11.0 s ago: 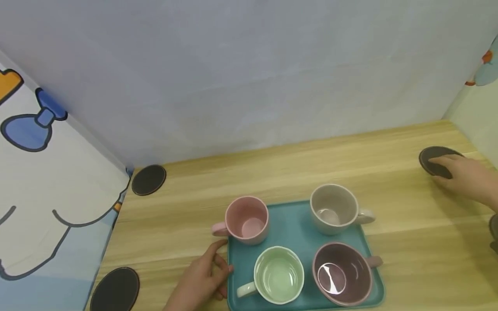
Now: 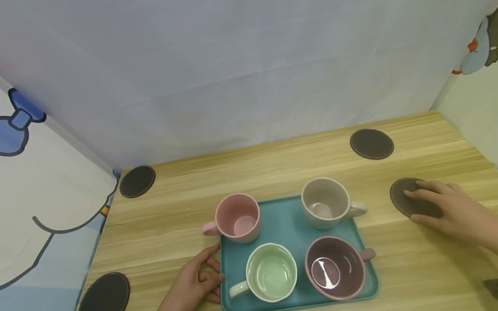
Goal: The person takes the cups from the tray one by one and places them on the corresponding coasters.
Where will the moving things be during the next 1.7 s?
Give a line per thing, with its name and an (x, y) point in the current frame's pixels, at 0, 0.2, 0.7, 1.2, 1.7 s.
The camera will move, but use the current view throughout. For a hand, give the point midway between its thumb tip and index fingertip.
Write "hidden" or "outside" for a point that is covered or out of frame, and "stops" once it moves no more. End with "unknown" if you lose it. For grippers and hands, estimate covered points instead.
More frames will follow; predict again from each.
dark round coaster: (415, 198) (404, 194) (379, 187) (364, 182) (354, 177)
right hand: (397, 203) (387, 201) (363, 193) (349, 188) (338, 184)

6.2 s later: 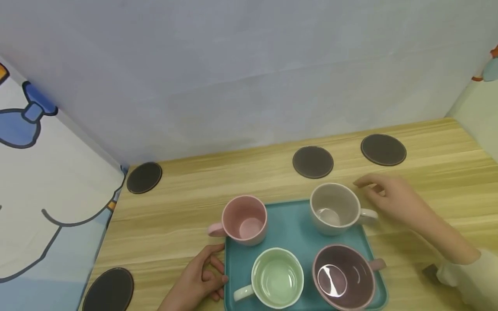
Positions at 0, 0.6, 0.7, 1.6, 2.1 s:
left hand: (228, 255) (221, 252) (221, 251) (168, 204) (151, 184)
right hand: (349, 186) (350, 214) stops

